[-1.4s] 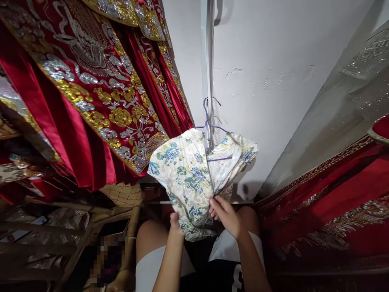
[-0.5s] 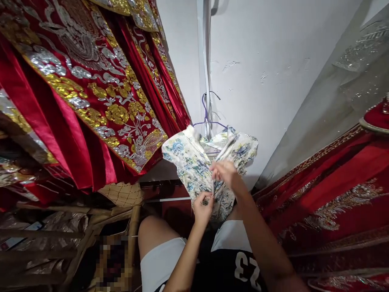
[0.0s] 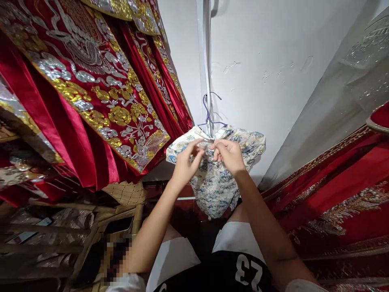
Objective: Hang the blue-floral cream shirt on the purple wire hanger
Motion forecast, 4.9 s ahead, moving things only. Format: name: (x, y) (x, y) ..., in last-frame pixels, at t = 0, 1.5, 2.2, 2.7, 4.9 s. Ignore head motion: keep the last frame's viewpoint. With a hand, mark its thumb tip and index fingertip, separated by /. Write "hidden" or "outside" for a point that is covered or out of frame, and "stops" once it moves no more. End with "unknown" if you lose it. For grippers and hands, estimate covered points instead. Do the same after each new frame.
blue-floral cream shirt: (214, 172) (211, 169) (208, 210) (208, 185) (210, 173)
right hand: (213, 141)/(211, 151) (209, 187)/(204, 189) (199, 200)/(195, 186) (216, 156)/(215, 154) (244, 148)/(230, 149)

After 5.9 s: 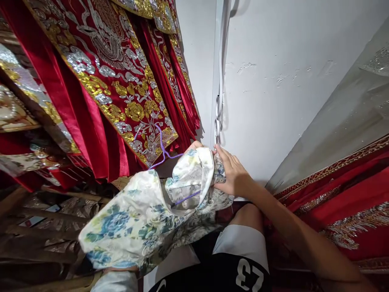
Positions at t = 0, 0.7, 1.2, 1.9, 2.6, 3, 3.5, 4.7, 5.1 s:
blue-floral cream shirt: (161, 215) (168, 214) (210, 172) (213, 175) (211, 174) (216, 167) (222, 165) (215, 165) (216, 187)
purple wire hanger: (169, 166) (192, 172) (243, 132) (226, 129) stops
left hand: (207, 149)/(204, 153) (208, 155)/(206, 161) (183, 157)/(194, 157) (201, 199)/(198, 188) (207, 202)/(203, 191) (217, 198)/(217, 195) (223, 189)/(225, 189) (159, 161)/(162, 155) (185, 177)/(186, 178)
right hand: (212, 180)/(215, 145) (234, 186)/(232, 168) (261, 163)/(270, 150) (252, 174)/(262, 160) (221, 190)/(223, 201) (219, 193)/(222, 205) (226, 159)/(226, 167) (226, 187)/(223, 198) (218, 196)/(219, 208)

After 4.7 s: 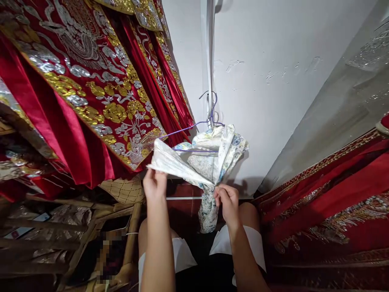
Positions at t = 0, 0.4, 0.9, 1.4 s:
blue-floral cream shirt: (208, 166) (209, 188) (200, 227) (202, 191)
left hand: (151, 164)/(154, 157) (176, 180)/(178, 180) (202, 196)/(207, 184) (170, 192)/(164, 188)
right hand: (218, 188)/(216, 200) (212, 197)/(213, 210) (206, 210)/(199, 203) (218, 152)/(213, 148)

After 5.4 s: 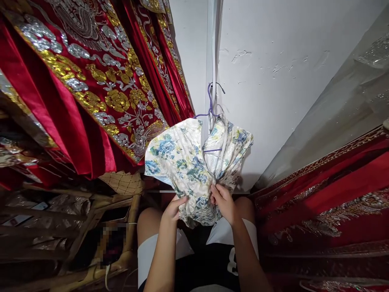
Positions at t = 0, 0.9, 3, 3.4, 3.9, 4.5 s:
blue-floral cream shirt: (198, 169) (209, 157) (216, 197) (213, 190) (203, 178) (204, 170)
left hand: (192, 194)/(189, 186) (207, 191)/(207, 186) (220, 176)/(223, 176) (206, 186)/(201, 193) (171, 168)/(169, 172) (170, 149)/(177, 140)
right hand: (210, 186)/(213, 196) (208, 191)/(208, 198) (224, 161)/(206, 171) (217, 160)/(216, 160) (231, 147)/(228, 150) (232, 153)/(229, 155)

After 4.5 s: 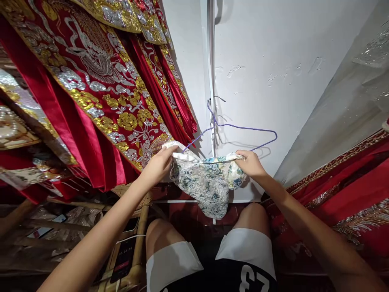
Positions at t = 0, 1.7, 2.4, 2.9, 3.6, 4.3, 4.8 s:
blue-floral cream shirt: (208, 178) (220, 164) (153, 233) (204, 164) (207, 174) (215, 170) (216, 176)
purple wire hanger: (220, 137) (196, 117) (170, 173) (217, 118) (216, 130) stops
left hand: (175, 160)/(181, 151) (180, 142)/(176, 149) (197, 146)/(211, 151) (182, 177)/(191, 173) (209, 204)/(207, 196) (219, 204)/(216, 202) (209, 149)/(209, 142)
right hand: (235, 161)/(232, 163) (272, 115)/(259, 116) (216, 182)/(210, 156) (242, 147)/(247, 122) (223, 193)/(227, 206) (223, 155)/(224, 166) (216, 139)/(217, 151)

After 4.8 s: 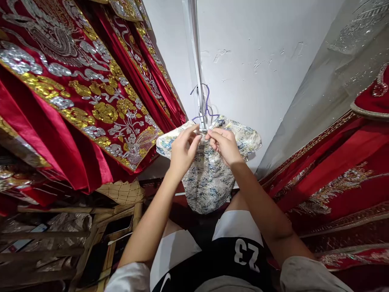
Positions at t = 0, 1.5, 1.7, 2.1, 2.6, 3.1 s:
blue-floral cream shirt: (208, 166) (208, 179) (210, 198) (201, 200) (201, 181) (206, 168)
left hand: (199, 140)/(199, 133) (179, 178)/(180, 178) (206, 184)/(207, 186) (196, 202)/(192, 205) (176, 178)/(175, 181) (181, 138)/(177, 135)
right hand: (206, 129)/(207, 141) (210, 184)/(212, 193) unknown

